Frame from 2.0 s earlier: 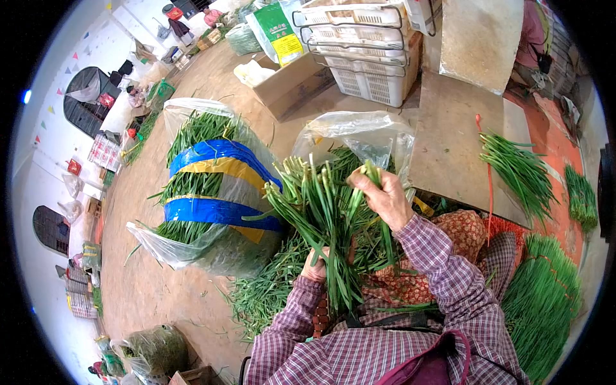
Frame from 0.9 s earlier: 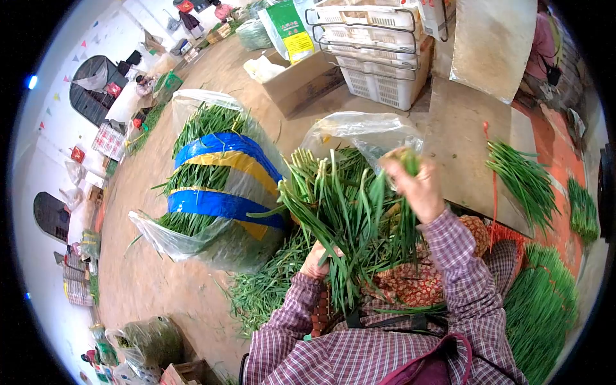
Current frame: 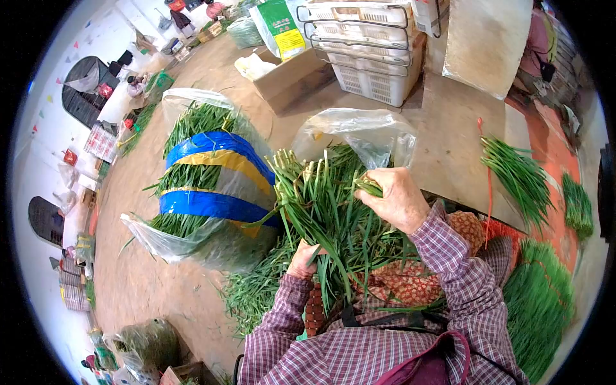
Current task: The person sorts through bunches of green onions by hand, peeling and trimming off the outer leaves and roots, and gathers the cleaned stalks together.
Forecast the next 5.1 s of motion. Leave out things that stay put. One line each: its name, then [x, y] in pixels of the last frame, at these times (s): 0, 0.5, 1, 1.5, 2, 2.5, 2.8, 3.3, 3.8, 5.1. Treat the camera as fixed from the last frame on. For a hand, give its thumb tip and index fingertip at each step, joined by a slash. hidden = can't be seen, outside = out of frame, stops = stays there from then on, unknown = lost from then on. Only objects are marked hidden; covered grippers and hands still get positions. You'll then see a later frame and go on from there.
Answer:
aligned bunch of green onions: [383, 214] [419, 215] [431, 184] [435, 163] [374, 215] [457, 149] [394, 210] [376, 204] [388, 211] [422, 178]
left hand: [322, 244]/[325, 231] [315, 246]/[317, 238] [320, 242]/[323, 233] [327, 242]/[329, 232] [342, 245]/[340, 225] [336, 243]/[336, 229] [348, 239]/[345, 226] [335, 234]/[336, 219] [344, 237]/[338, 219] [337, 225]/[333, 216]
right hand: [359, 194]/[367, 187] [386, 174]/[386, 172] [431, 127]/[425, 131] [466, 102]/[454, 107] [338, 173]/[347, 172] [485, 88]/[478, 91] [349, 180]/[361, 166] [371, 158]/[368, 153] [344, 185]/[353, 175] [413, 126]/[411, 119]

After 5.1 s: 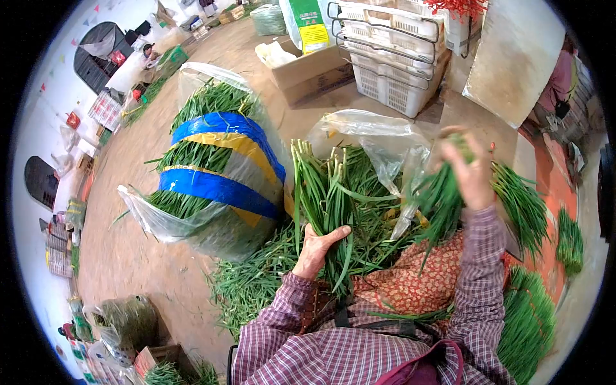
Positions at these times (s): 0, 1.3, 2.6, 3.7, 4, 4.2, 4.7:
loose bunch of green onions: [325, 202] [319, 204] [319, 209] [309, 204] [303, 204] [314, 206] [321, 207]
aligned bunch of green onions: [443, 194] [396, 226] [382, 226] [390, 237] [392, 228] [374, 233] [391, 226]
left hand: [347, 227]/[343, 218] [335, 224]/[335, 221] [324, 237]/[332, 231] [321, 232]/[330, 224] [314, 230]/[326, 229] [328, 232]/[338, 224] [336, 234]/[336, 222]
right hand: [443, 143]/[440, 136] [364, 192]/[368, 188] [353, 178]/[353, 178] [355, 212]/[369, 208] [363, 196]/[363, 188] [359, 193]/[359, 194] [373, 183]/[370, 173]

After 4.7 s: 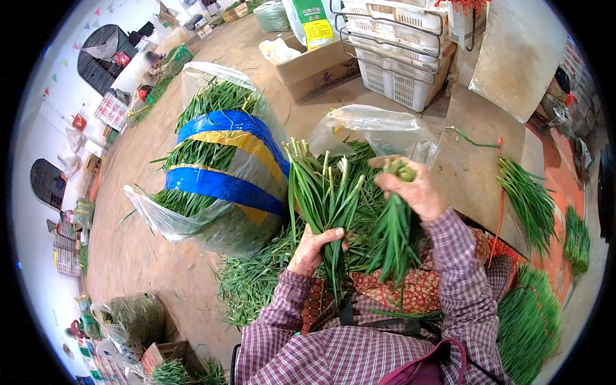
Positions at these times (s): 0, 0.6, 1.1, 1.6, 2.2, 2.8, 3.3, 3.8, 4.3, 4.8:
loose bunch of green onions: [325, 204] [322, 203] [325, 202] [310, 201] [325, 203] [306, 196] [337, 191] [326, 202] [325, 201] [317, 196]
aligned bunch of green onions: [396, 223] [386, 222] [383, 220] [405, 201] [375, 228] [413, 241] [383, 220] [388, 215] [428, 198] [392, 214]
left hand: [341, 231]/[341, 219] [339, 222]/[340, 213] [347, 229]/[346, 220] [327, 221]/[334, 213] [341, 229]/[344, 221] [309, 213]/[307, 201] [341, 211]/[330, 198] [337, 221]/[347, 216] [339, 217]/[341, 215] [334, 209]/[343, 207]
right hand: [377, 179]/[375, 169] [396, 166]/[393, 168] [371, 176]/[370, 172] [408, 149]/[411, 148] [341, 199]/[354, 179] [403, 226]/[394, 222] [364, 171]/[367, 163] [383, 168]/[385, 168] [426, 144]/[430, 136] [390, 164]/[392, 163]

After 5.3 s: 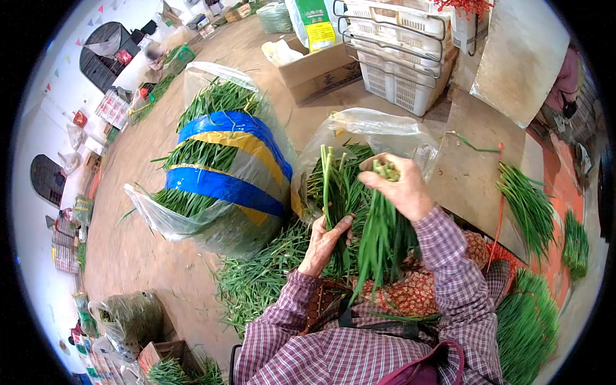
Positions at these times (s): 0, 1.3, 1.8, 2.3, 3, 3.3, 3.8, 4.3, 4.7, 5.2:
loose bunch of green onions: [334, 207] [332, 209] [308, 215] [333, 216] [323, 218] [325, 212] [336, 205] [338, 200] [308, 193] [346, 209]
aligned bunch of green onions: [383, 226] [383, 229] [406, 211] [370, 232] [388, 223] [392, 222] [375, 227] [374, 234] [382, 239] [373, 239]
left hand: [349, 218]/[352, 220] [336, 219]/[341, 225] [308, 229]/[319, 223] [342, 231]/[346, 227] [316, 197]/[323, 192] [326, 198]/[334, 196] [348, 208]/[352, 197] [347, 201]/[350, 199] [315, 195]/[319, 198] [356, 209]/[357, 203]
right hand: [360, 177]/[367, 171] [360, 197]/[362, 186] [402, 155]/[407, 152] [349, 192]/[352, 180] [395, 174]/[399, 172] [386, 176]/[390, 166] [356, 185]/[365, 176] [350, 197]/[354, 185] [363, 210]/[367, 202] [359, 194]/[361, 181]

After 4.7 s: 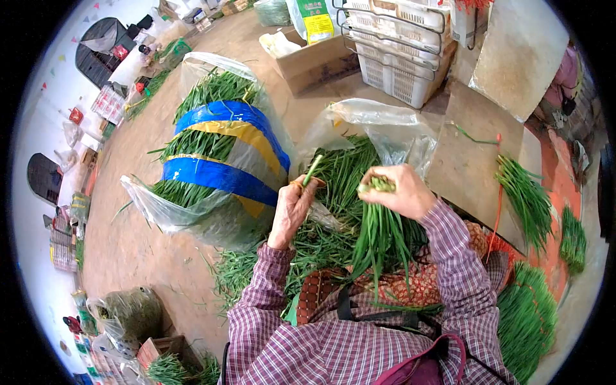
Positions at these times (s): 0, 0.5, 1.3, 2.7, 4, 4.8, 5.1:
loose bunch of green onions: [307, 181] [346, 196] hidden hidden hidden hidden hidden
aligned bunch of green onions: [382, 226] [373, 226] [465, 242] [461, 266] [459, 259] [451, 278] [454, 260]
left hand: [315, 182]/[319, 186] [356, 196]/[357, 190] [323, 228]/[311, 227] [465, 251]/[464, 249] [440, 270]/[444, 263] [474, 221]/[474, 229] [418, 260]/[422, 248]
right hand: [363, 197]/[367, 190] [359, 180]/[361, 167] [524, 237]/[521, 229] [508, 280]/[510, 267] [513, 278]/[509, 269] [497, 285]/[497, 271] [504, 281]/[502, 269]

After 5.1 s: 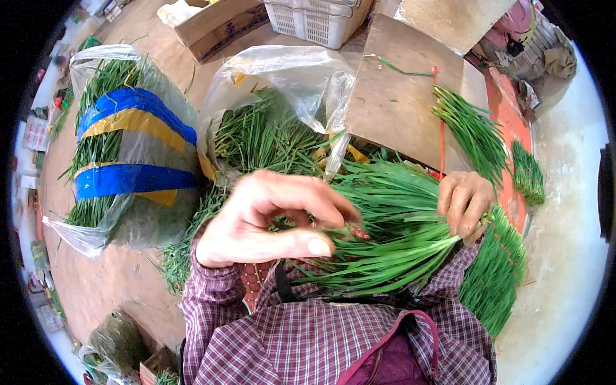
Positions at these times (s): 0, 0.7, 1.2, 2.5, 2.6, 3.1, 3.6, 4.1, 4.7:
aligned bunch of green onions: [395, 226] [383, 227] [282, 312] [170, 194] [176, 186] [194, 199] [202, 212] [204, 201] [199, 189]
left hand: [329, 258]/[336, 234] [326, 203]/[323, 203] [348, 342]/[274, 24] [75, 161]/[78, 141] [75, 162]/[77, 143] [99, 172]/[99, 147] [112, 172]/[113, 150] [111, 172]/[112, 149] [100, 170]/[99, 147]
right hand: [467, 248]/[464, 235] [466, 225]/[467, 214] [239, 206]/[259, 173] [277, 198]/[259, 148] [312, 178]/[299, 157] [255, 104]/[254, 94] [227, 142]/[222, 131] [305, 105]/[315, 99] [307, 137]/[322, 123]

